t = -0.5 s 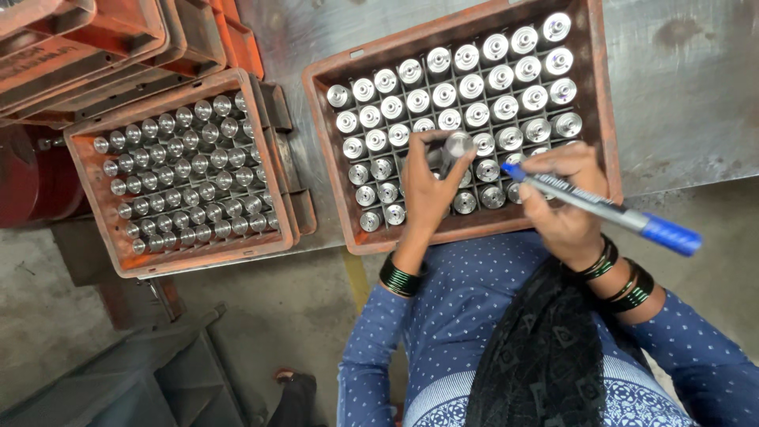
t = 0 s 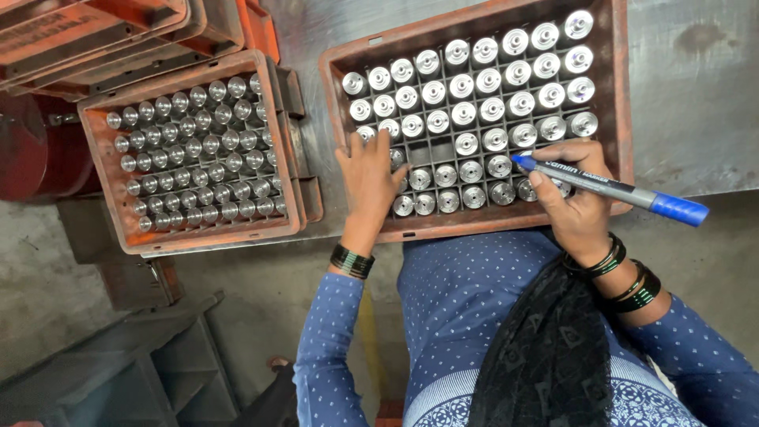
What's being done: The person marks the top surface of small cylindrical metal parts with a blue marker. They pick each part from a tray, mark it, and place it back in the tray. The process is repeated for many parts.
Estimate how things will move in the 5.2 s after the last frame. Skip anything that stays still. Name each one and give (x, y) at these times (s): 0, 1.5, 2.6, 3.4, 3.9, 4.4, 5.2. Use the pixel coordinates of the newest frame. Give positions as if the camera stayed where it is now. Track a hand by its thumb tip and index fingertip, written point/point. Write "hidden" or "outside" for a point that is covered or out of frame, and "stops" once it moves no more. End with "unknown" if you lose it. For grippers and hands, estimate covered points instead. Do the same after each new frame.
blue marker: (611, 190) (551, 257) (591, 219) (591, 210) (603, 214) (620, 215) (593, 255)
metal cylinder part: (395, 158) (452, 189) (444, 154) (441, 148) stops
metal cylinder part: (367, 164) (367, 164) (367, 164) (365, 147) (446, 182) (469, 179) (477, 187)
left hand: (409, 163)/(387, 133) (423, 146)/(450, 154) (457, 165)/(435, 140) (352, 166)/(324, 140) (422, 144)/(465, 157) (462, 154)/(456, 142) (453, 153)/(484, 148)
right hand: (530, 173)/(547, 156) (477, 219)/(487, 208) (508, 194)/(524, 180) (506, 198)/(524, 181) (519, 197)/(540, 181) (529, 200)/(552, 184) (512, 213)/(525, 202)

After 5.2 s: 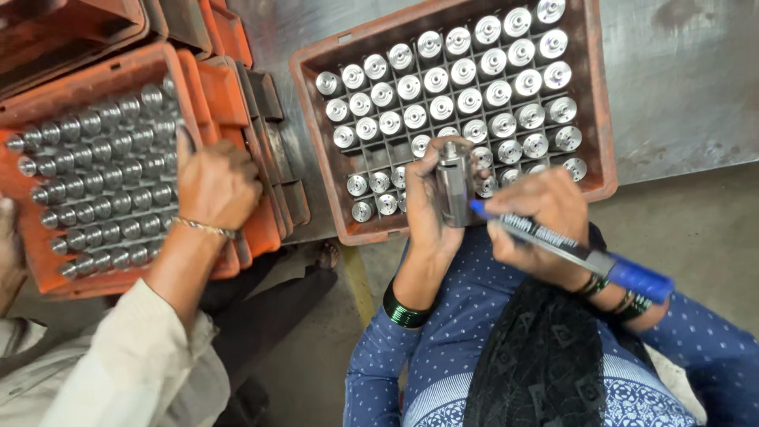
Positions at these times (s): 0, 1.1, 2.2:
blue marker: (572, 250) (578, 149) (577, 191)
metal cylinder part: (454, 185) (391, 140) hidden
metal cylinder part: (379, 181) hidden (404, 157)
left hand: (427, 152)/(458, 145) (400, 152)/(391, 128) (371, 129)/(406, 119)
right hand: (489, 211)/(499, 200) (507, 145)/(522, 137) (490, 184)/(509, 162)

